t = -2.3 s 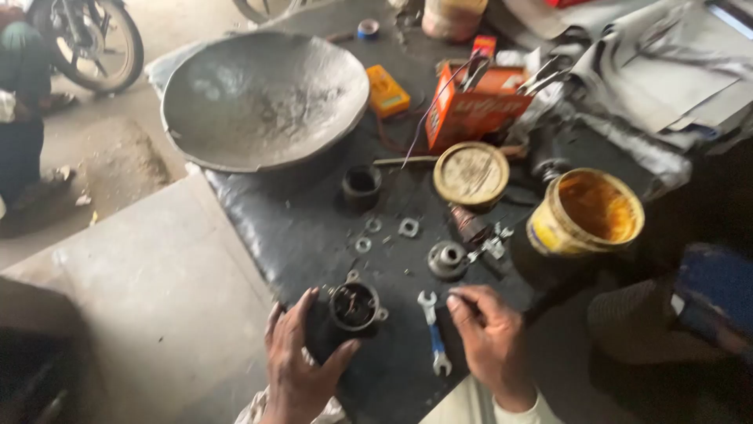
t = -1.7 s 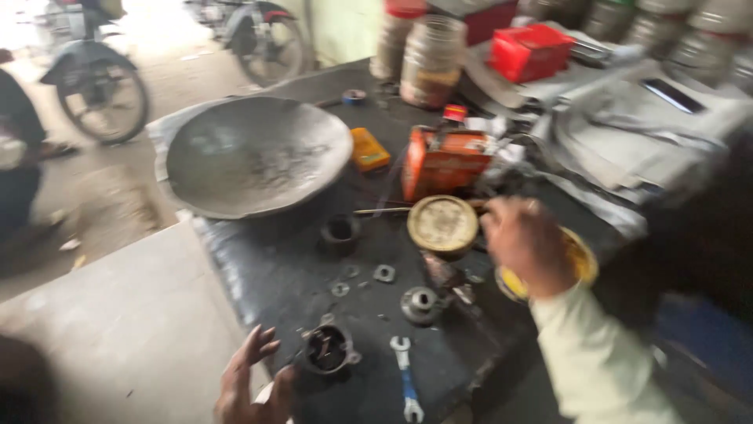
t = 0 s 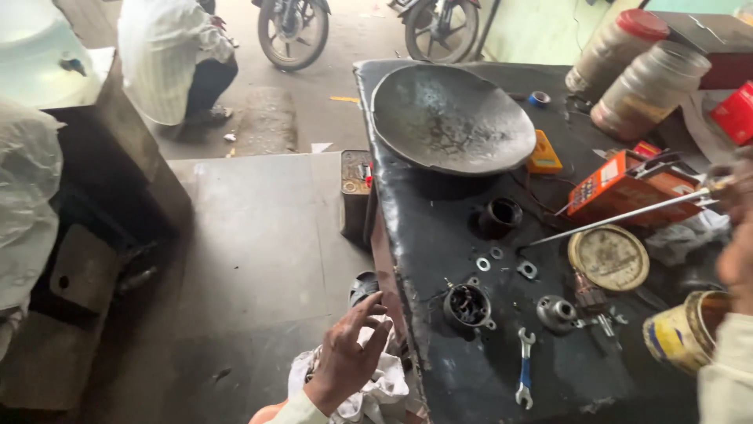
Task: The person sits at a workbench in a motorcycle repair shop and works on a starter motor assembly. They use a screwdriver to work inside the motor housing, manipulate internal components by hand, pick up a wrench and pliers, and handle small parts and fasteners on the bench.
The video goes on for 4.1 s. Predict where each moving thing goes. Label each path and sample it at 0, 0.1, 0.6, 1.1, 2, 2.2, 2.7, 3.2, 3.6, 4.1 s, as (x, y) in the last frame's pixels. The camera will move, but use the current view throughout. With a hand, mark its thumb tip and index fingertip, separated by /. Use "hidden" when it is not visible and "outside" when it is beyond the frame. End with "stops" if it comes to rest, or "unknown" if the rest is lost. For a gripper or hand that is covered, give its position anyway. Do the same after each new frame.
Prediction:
long screwdriver with orange handle: (665, 205) (668, 205) (693, 303) (671, 419) (664, 280) (656, 273) (678, 292) (743, 315) outside (724, 283)
left hand: (387, 325)/(378, 291) (390, 326)/(380, 293) (384, 320)/(379, 289) (419, 342)/(405, 292) (464, 344)/(456, 292) (462, 346)/(452, 292) (468, 348)/(466, 311) (455, 266)/(452, 266) (462, 243)/(466, 238) (484, 276)/(480, 279)
right hand: (743, 178)/(745, 168) (675, 188)/(680, 175) (661, 288)/(656, 281) (644, 396)/(638, 392) (558, 290)/(557, 272) (561, 290)/(559, 272) (647, 302)/(634, 292) (670, 316)/(656, 304) (673, 311)/(668, 296) (701, 280)/(676, 283)

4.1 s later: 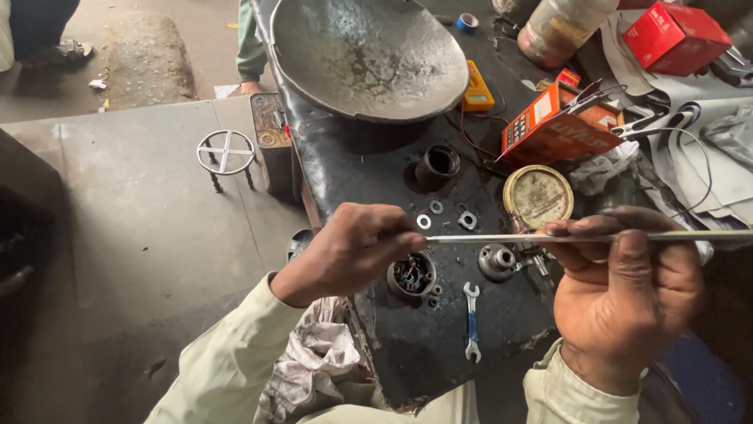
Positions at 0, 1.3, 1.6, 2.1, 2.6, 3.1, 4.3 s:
long screwdriver with orange handle: (665, 236) (583, 240) (577, 240) (537, 208) (544, 221) (540, 223) (433, 255)
left hand: (420, 243)/(415, 245) (400, 312)/(384, 268) (401, 312)/(385, 267) (399, 312)/(386, 268) (400, 309)/(388, 267) (401, 309)/(390, 267) (402, 310)/(373, 242)
right hand: (635, 228)/(610, 232) (488, 256)/(485, 237) (481, 255)/(477, 239) (460, 245)/(453, 220) (452, 256)/(456, 235) (464, 254)/(452, 232) (450, 294)/(456, 277)

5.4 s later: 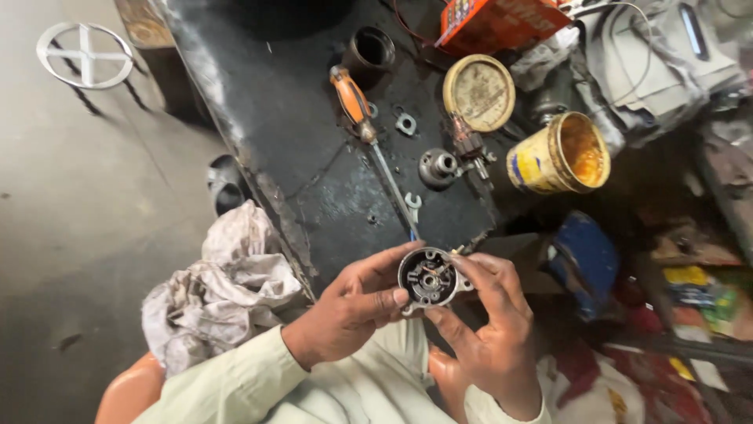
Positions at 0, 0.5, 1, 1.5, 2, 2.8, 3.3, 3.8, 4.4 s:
round starter motor end housing with brushes: (428, 277) (440, 284) (432, 289) (423, 287) (429, 290) (426, 287) (424, 282) (403, 277) (314, 244)
left hand: (403, 294)/(425, 249) (419, 303)/(437, 252) (416, 301)/(439, 260) (413, 299)/(432, 254) (403, 294)/(434, 263) (406, 296)/(433, 258) (407, 293)/(429, 252) (382, 271)/(406, 240) (304, 231)/(317, 207)
right hand: (429, 307)/(458, 257) (448, 295)/(453, 264) (441, 283)/(443, 271) (426, 279)/(424, 266) (454, 288)/(447, 267) (439, 286)/(442, 275) (431, 276)/(431, 266) (469, 250)/(470, 235) (422, 258)/(421, 252)

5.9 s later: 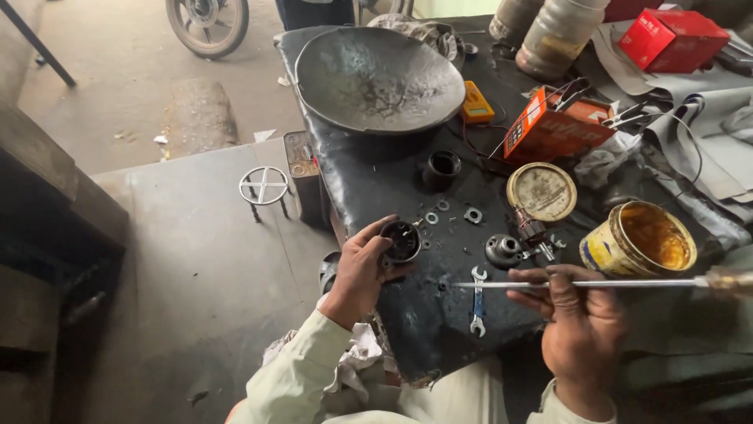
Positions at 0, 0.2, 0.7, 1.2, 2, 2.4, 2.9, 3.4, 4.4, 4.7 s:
long screwdriver with orange handle: (647, 283) (639, 288) (578, 225) (562, 227) (552, 209) (537, 188) (532, 165) (498, 152) (499, 163) (512, 173)
round starter motor end housing with brushes: (399, 241) (403, 243) (404, 244) (403, 245) (403, 245) (405, 246) (407, 246) (402, 245) (398, 250) (400, 259)
left hand: (388, 238)/(399, 217) (393, 241)/(403, 219) (398, 246)/(402, 220) (398, 248)/(401, 221) (401, 251)/(404, 222) (400, 250)/(403, 224) (399, 247)/(406, 226) (396, 250)/(401, 220) (385, 242)/(392, 209) (386, 232)/(404, 237)
right hand: (564, 277)/(552, 267) (568, 267)/(551, 257) (465, 222)/(461, 216) (442, 220)/(434, 216) (434, 219)/(438, 213) (425, 214)/(424, 205) (435, 200)/(428, 195) (421, 190)/(425, 190) (604, 123)/(616, 71) (600, 149)/(579, 131)

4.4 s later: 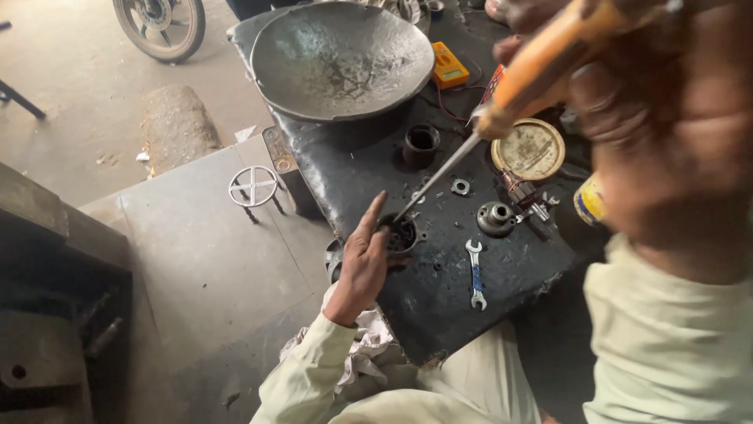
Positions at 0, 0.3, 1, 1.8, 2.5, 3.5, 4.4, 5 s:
long screwdriver with orange handle: (482, 132) (499, 138) (540, 148) (555, 147) (543, 139) (535, 141) (542, 156) (539, 162)
round starter motor end housing with brushes: (398, 236) (402, 244) (406, 249) (407, 251) (403, 250) (402, 252) (399, 255) (398, 259)
left hand: (383, 229)/(386, 194) (382, 219)/(402, 220) (382, 220)/(405, 227) (383, 222)/(409, 232) (381, 222)/(400, 228) (379, 225)/(396, 230) stops
right hand: (586, 72)/(595, 7) (590, 100)/(566, 82) (629, 103)/(601, 81) (650, 77)/(598, 83) (629, 101)/(616, 69) (633, 100)/(604, 90) (637, 102)/(593, 85) (622, 114)/(608, 103)

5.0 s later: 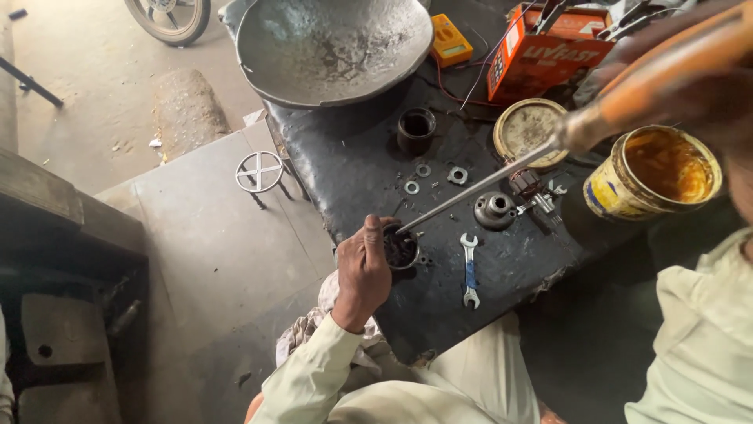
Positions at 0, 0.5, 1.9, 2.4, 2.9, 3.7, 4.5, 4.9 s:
long screwdriver with orange handle: (553, 143) (549, 142) (531, 163) (525, 156) (545, 169) (531, 170) (559, 174) (708, 134)
right hand: (654, 82)/(639, 69) (650, 89)/(627, 58) (646, 108)/(603, 79) (615, 112)/(618, 90) (617, 140)/(606, 94) (606, 131)/(608, 80) (625, 148)/(631, 113) outside

